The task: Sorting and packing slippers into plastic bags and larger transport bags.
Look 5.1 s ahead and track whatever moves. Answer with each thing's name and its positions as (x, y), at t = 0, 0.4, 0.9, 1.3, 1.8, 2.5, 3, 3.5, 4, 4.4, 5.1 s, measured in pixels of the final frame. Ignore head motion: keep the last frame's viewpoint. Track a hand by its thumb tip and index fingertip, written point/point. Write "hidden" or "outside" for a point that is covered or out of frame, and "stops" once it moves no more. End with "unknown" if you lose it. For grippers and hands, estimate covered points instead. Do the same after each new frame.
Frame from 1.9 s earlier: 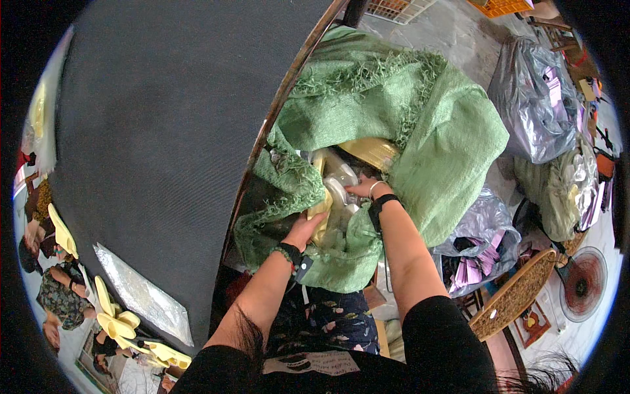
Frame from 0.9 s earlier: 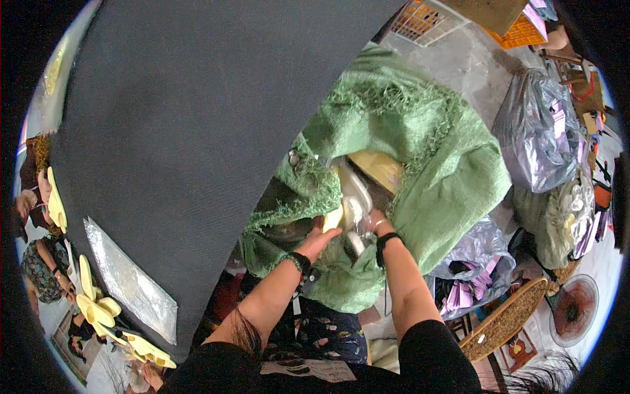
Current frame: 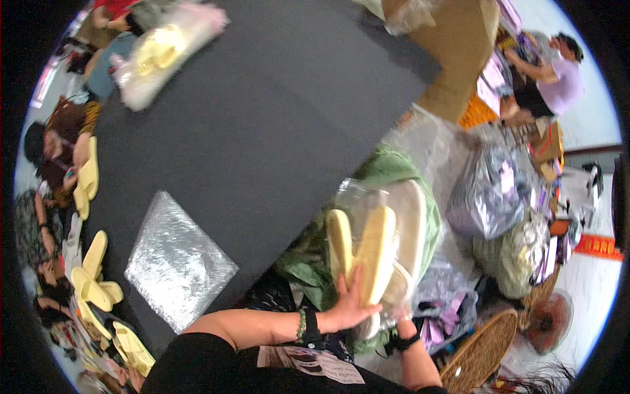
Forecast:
green woven sack: (320, 251) (320, 251) (320, 251) (320, 251) (396, 220) (405, 209) (412, 187) (409, 175) stops
bundle of bagged yellow and white slippers: (379, 251) (455, 173) (210, 141) (203, 148) (236, 155) stops
bundle of bagged yellow, white and dark slippers: hidden hidden hidden hidden hidden hidden (400, 213) (386, 202) (380, 205) (381, 208) (393, 219)
pair of yellow slippers: hidden hidden hidden hidden hidden hidden (391, 212) (379, 201) (370, 203) (374, 208) (380, 216)
left hand: (379, 308)/(354, 267) (333, 358)/(311, 267) (183, 199)/(195, 187) (176, 199)/(188, 185) (290, 287)/(301, 275) (406, 256)/(423, 244) (371, 199)/(377, 187) (382, 208)/(383, 196) (373, 206)/(352, 207) (376, 211)/(356, 211) (367, 210)/(349, 217)
right hand: (387, 288)/(390, 268) (385, 295)/(411, 269) (226, 205)/(212, 164) (235, 204)/(225, 161) (356, 225)/(358, 218) (449, 237)/(450, 242) (405, 260)/(405, 263) (403, 206)/(403, 204) (389, 186)/(390, 187) (406, 186)/(414, 182) (402, 199)/(405, 200)

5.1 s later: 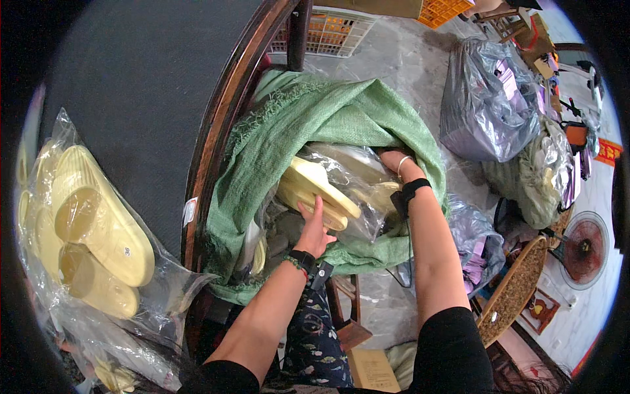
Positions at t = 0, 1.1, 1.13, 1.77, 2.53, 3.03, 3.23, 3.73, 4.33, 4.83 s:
bundle of bagged yellow, white and dark slippers: (340, 189) (311, 201) (308, 201) (310, 221) hidden hidden hidden hidden hidden hidden
pair of yellow slippers: (317, 194) (290, 205) (289, 205) (285, 224) hidden (53, 305) (53, 311) hidden hidden hidden
left hand: (291, 198)/(277, 207) (292, 211)/(308, 210) (296, 211)/(311, 211) (309, 255)/(318, 242) unknown
right hand: (348, 147)/(355, 143) (331, 198)/(341, 183) (331, 198)/(343, 184) (341, 256)/(336, 235) unknown

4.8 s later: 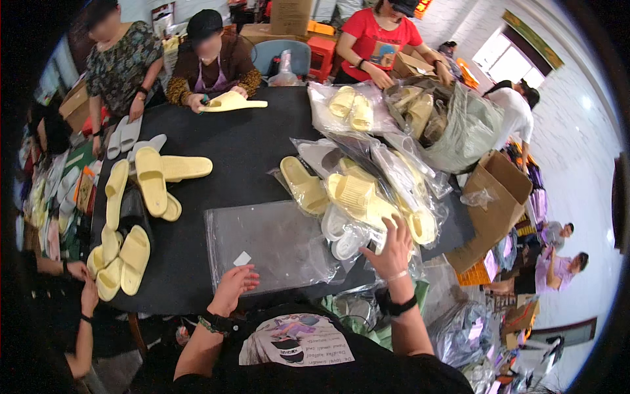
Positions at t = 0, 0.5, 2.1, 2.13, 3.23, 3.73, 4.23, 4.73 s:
pair of yellow slippers: (362, 199) (360, 187) (264, 246) (265, 247) (275, 246) (281, 247) stops
clear plastic slipper bag: (362, 199) (361, 189) (258, 249) stops
left hand: (246, 269)/(253, 268) (246, 262)/(253, 261) (191, 255)/(187, 256) (194, 255)/(187, 255) (210, 247)/(213, 249) (262, 260)/(260, 231) (277, 278)/(275, 244) unknown
right hand: (372, 240)/(384, 225) (389, 215)/(392, 210) (312, 257)/(316, 250) (318, 256)/(321, 249) (321, 263)/(325, 249) (315, 219)/(313, 213) (300, 206)/(305, 208) (296, 203)/(306, 210)

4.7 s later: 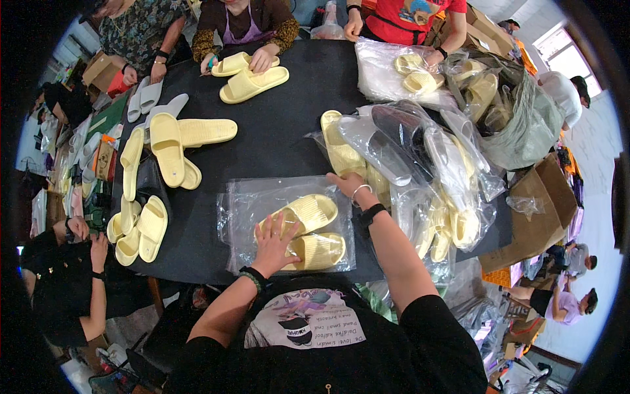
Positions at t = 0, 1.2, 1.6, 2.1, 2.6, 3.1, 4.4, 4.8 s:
pair of yellow slippers: (305, 233) (305, 233) (308, 231) (314, 234) (306, 232) (306, 232) (305, 224) (220, 222)
right hand: (331, 178)/(341, 185) (348, 217)/(357, 210) (350, 252)/(358, 241) (349, 262)/(355, 250) (353, 238)/(347, 212) (356, 238)/(349, 208) (355, 233)/(347, 208) (358, 237)/(347, 209)

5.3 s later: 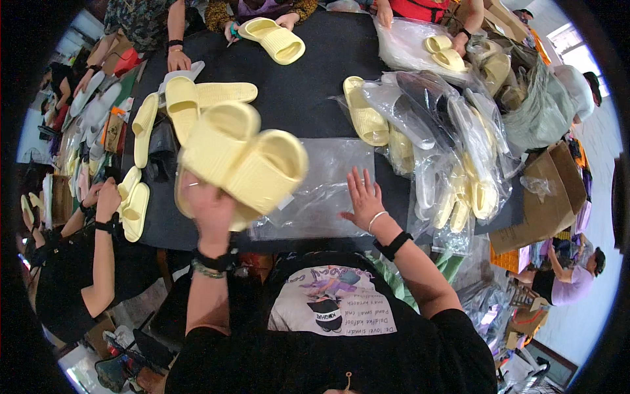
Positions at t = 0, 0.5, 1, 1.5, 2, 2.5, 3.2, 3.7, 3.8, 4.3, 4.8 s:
pair of yellow slippers: (241, 163) (268, 188) (281, 179) (334, 190) (256, 189) (157, 110) (167, 129) (175, 153) stops
bagged pair of white slippers: (467, 133) (467, 133) (467, 133) (467, 133) (467, 133) (467, 133) (467, 133) (477, 129) (471, 124) (321, 164) (277, 182)
left hand: (227, 179)/(226, 162) (265, 191)/(260, 189) (276, 187)/(271, 183) (330, 195)/(329, 189) (256, 191)/(252, 189) (148, 124)/(141, 132) (209, 151)/(196, 135) (307, 199)/(304, 180) (311, 202)/(310, 185) (262, 174)/(293, 163) (273, 229)/(284, 225)
right hand: (342, 215)/(351, 174) (348, 234)/(351, 184) (352, 209)/(350, 160) (363, 235)/(367, 190) (364, 236)/(374, 188) (364, 235)/(376, 188) (422, 161)/(438, 136) (480, 152)/(484, 127) (483, 154)/(484, 127) (386, 182)/(360, 178) (358, 156)/(363, 140)

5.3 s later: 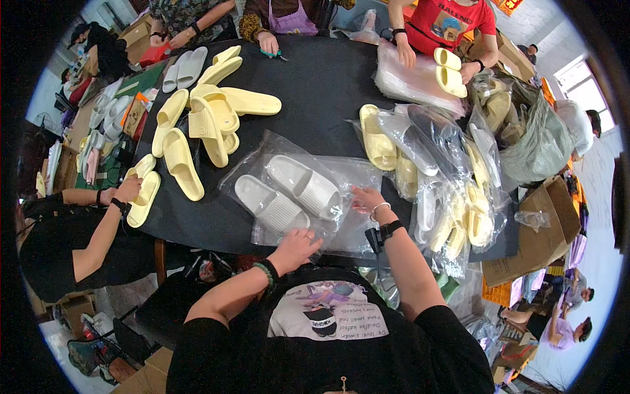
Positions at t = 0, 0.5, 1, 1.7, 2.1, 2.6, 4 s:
bagged pair of white slippers: (288, 195) (293, 194) (306, 198) (321, 198) (326, 197) (321, 199) (313, 202)
left hand: (310, 257)/(319, 241) (318, 246)/(317, 244) (335, 234)/(327, 234) (365, 238)/(368, 229) (302, 191)/(289, 175) (271, 189)/(265, 191) (262, 201)/(264, 199)
right hand: (352, 187)/(353, 195) (354, 162)/(350, 165) (372, 170)/(375, 172) (366, 247)/(359, 233) (376, 228)/(386, 210) (367, 231)/(366, 188) (365, 235)/(368, 182)

